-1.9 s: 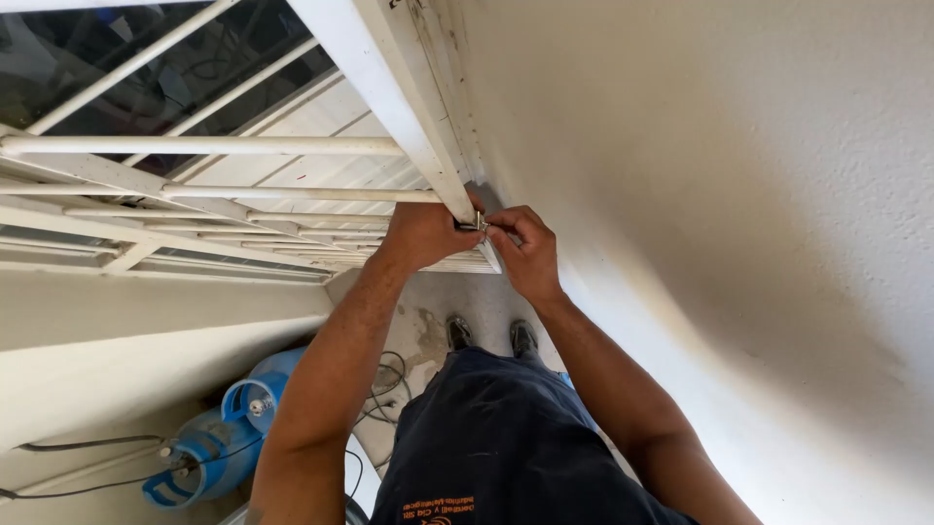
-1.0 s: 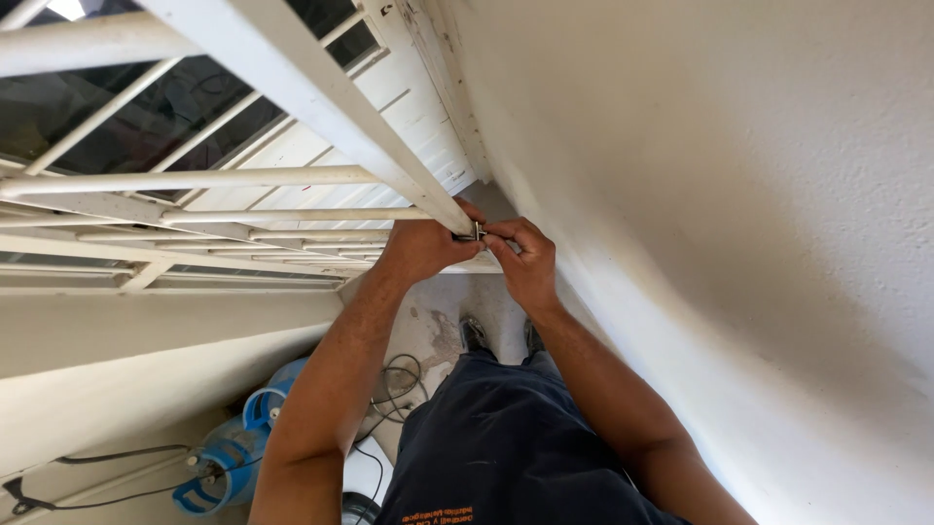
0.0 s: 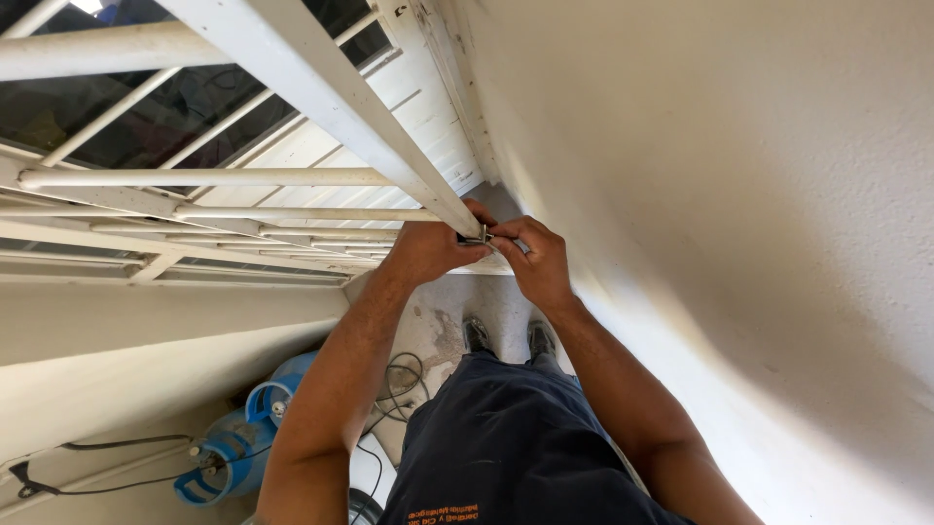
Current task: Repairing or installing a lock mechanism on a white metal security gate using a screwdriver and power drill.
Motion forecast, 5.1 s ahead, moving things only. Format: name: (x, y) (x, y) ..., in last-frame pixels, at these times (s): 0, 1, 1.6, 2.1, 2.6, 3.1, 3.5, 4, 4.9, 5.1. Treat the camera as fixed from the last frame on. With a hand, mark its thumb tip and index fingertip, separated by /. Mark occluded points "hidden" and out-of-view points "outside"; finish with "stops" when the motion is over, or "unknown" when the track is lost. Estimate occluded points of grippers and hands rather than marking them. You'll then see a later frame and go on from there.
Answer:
white metal barred gate: (321, 214) (321, 209) (390, 232) (390, 232) (390, 232) (390, 232) (390, 232) (390, 232) (354, 205) (334, 236)
dark metal gate lock: (474, 236) (474, 238) (480, 213) (480, 213) (480, 213) (480, 213) (480, 213) (480, 213) (471, 255) (460, 277)
black-handled screwdriver: hidden hidden hidden hidden hidden outside outside (411, 466) (508, 246) (504, 278)
small metal screw: hidden hidden (440, 330) outside outside outside outside hidden hidden hidden
left hand: (489, 255)/(490, 224) (487, 259)/(483, 215) (268, 455)/(305, 393) outside outside outside outside (381, 487)/(379, 471) (459, 274)/(451, 270) (471, 331)/(475, 326)
right hand: (493, 237)/(492, 230) (494, 259)/(493, 253) (441, 331)/(438, 332) outside outside outside outside (406, 455)/(399, 455) (484, 269)/(494, 245) (481, 294)/(490, 272)

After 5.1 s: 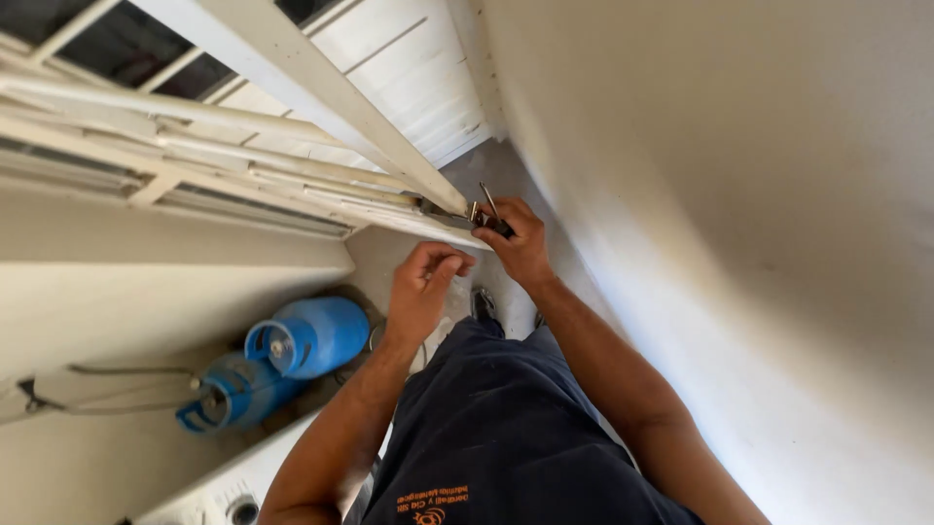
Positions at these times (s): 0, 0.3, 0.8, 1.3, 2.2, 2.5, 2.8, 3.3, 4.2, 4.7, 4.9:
white metal barred gate: (328, 172) (330, 197) (316, 231) (316, 231) (316, 231) (316, 231) (308, 225) (297, 232) (202, 270) stops
dark metal gate lock: (452, 216) (452, 245) (431, 282) stops
black-handled screwdriver: (495, 214) (491, 242) (546, 334) (543, 328) (526, 306) (523, 301) (526, 303) (528, 306) (541, 314) (539, 311) (537, 307)
small metal screw: hidden hidden (488, 299) (488, 298) (476, 274) (470, 275) (464, 273) (467, 280) (469, 289) (472, 283) (475, 279)
left hand: (456, 258)/(461, 255) (468, 269)/(473, 268) (478, 293)/(489, 295) (486, 296)/(490, 295) (454, 286)/(490, 272) (445, 292)/(490, 256) (459, 280)/(477, 242) (473, 302)/(487, 307) (487, 295)/(496, 290) (490, 287)/(499, 284) (494, 283)/(506, 279)
right hand: (471, 229)/(481, 208) (473, 257)/(482, 229) (566, 354)/(547, 325) (560, 349)/(543, 323) (541, 320)/(521, 294) (544, 319)/(524, 292) (546, 318)/(523, 294) (543, 321)/(527, 302) (569, 337)/(558, 296) (567, 338)/(552, 307) (577, 323)/(550, 304)

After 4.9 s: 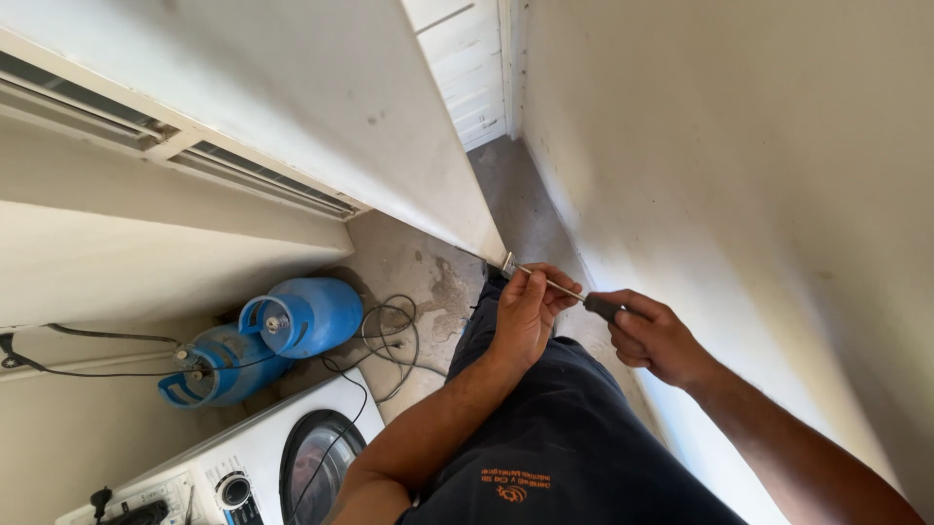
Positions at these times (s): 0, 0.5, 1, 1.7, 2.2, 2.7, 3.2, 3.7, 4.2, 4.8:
right hand: (621, 316)/(594, 297) (613, 325)/(609, 286) (617, 318)/(605, 290) (612, 321)/(601, 296) (626, 316)/(597, 292) (607, 342)/(590, 295) (632, 313)/(598, 290) (617, 335)/(601, 285) (608, 324)/(594, 292) (609, 329)/(607, 268)

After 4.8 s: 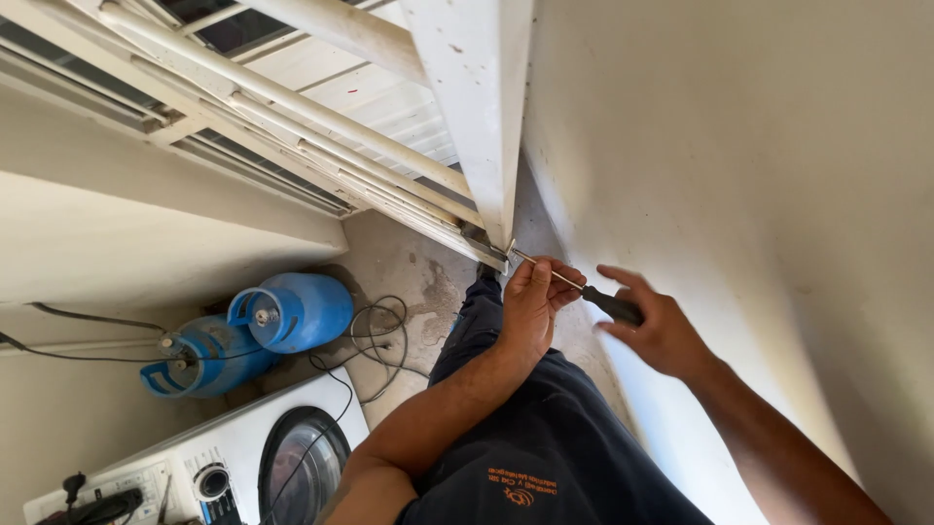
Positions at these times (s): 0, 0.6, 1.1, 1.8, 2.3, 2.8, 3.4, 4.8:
white metal barred gate: (379, 168) (379, 168) (379, 168) (379, 168) (379, 168) (379, 168) (383, 193) (386, 185)
black-handled screwdriver: (582, 290) (584, 292) (582, 294) (582, 290) (585, 291) (580, 294) (571, 271) (528, 264)
left hand: (542, 261)/(556, 264) (543, 258)/(554, 264) (542, 259)/(553, 265) (537, 255)/(548, 261) (536, 256)/(549, 262) (539, 266)/(551, 268) (471, 261)/(453, 242) (521, 255)/(468, 234)
right hand: (599, 329)/(601, 271) (615, 305)/(596, 275) (604, 322)/(587, 290) (607, 325)/(591, 285) (627, 292)/(597, 291) (609, 321)/(601, 298) (540, 288)/(553, 278) (506, 269)/(515, 270)

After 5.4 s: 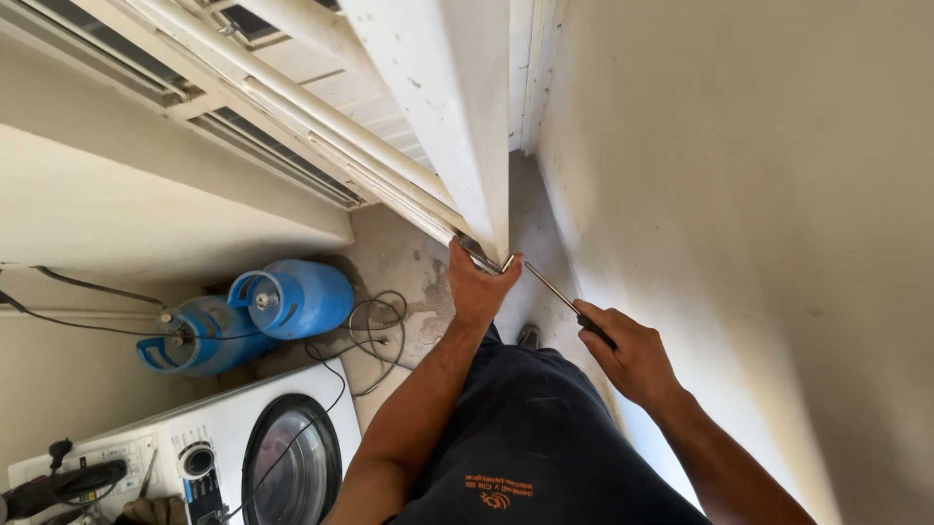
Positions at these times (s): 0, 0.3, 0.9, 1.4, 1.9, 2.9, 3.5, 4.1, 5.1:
white metal barred gate: (379, 163) (385, 173) (385, 170) (380, 172) (382, 171) (396, 177) (401, 185) stops
black-handled screwdriver: (575, 311) (566, 317) (567, 313) (567, 314) (575, 324) (581, 317) (517, 278) (524, 283) (531, 279)
left hand: (526, 262)/(466, 235) (526, 265)/(467, 238) (528, 266)/(469, 240) (527, 263)/(471, 238) (530, 269)/(472, 240) (531, 270)/(473, 241) (515, 293)/(483, 237) (517, 280)/(478, 253) (519, 274)/(468, 244)
right hand: (583, 334)/(576, 305) (584, 338)/(570, 312) (588, 338)/(571, 316) (590, 331)/(570, 307) (596, 357)/(596, 318) (602, 346)/(595, 303) (503, 285)/(517, 269) (507, 280)/(515, 271) (509, 275)/(518, 272)

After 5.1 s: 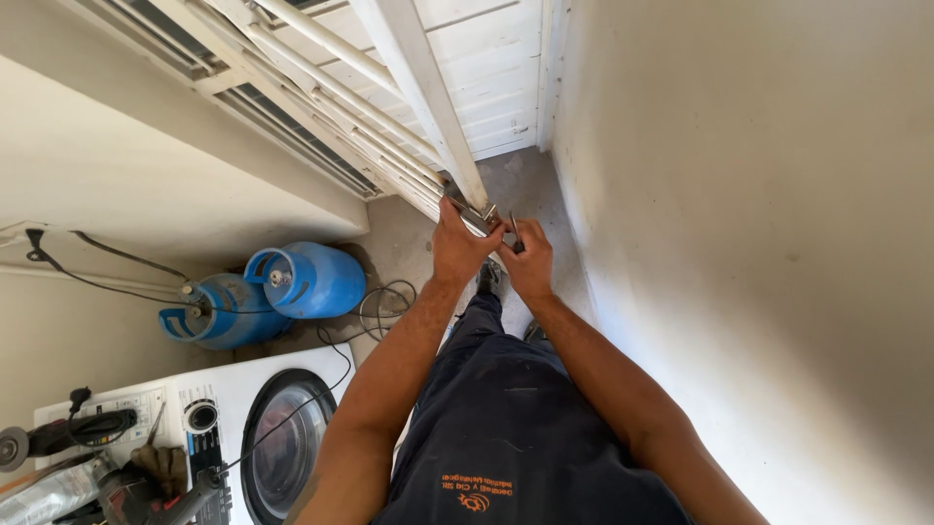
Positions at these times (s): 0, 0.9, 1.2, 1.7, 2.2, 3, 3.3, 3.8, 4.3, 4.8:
white metal barred gate: (387, 134) (370, 132) (375, 127) (438, 176) stops
black-handled screwdriver: (517, 236) (513, 234) (531, 239) (533, 295) (283, 380) outside outside outside hidden hidden
black and red power drill: (163, 503) (163, 503) (163, 503) (163, 503) (163, 503) (163, 503) (167, 482) (180, 465) (250, 491) (432, 454)
left hand: (504, 230)/(457, 199) (504, 234)/(457, 201) (501, 244)/(448, 195) (423, 273)/(431, 263) (191, 409)/(205, 403) outside outside outside (58, 507)/(88, 505) (281, 427)/(325, 443)
right hand: (496, 231)/(504, 228) (495, 232)/(501, 228) (501, 245)/(515, 231) (519, 287)/(506, 286) (275, 375)/(268, 380) outside outside/(68, 524) outside/(66, 489) outside outside

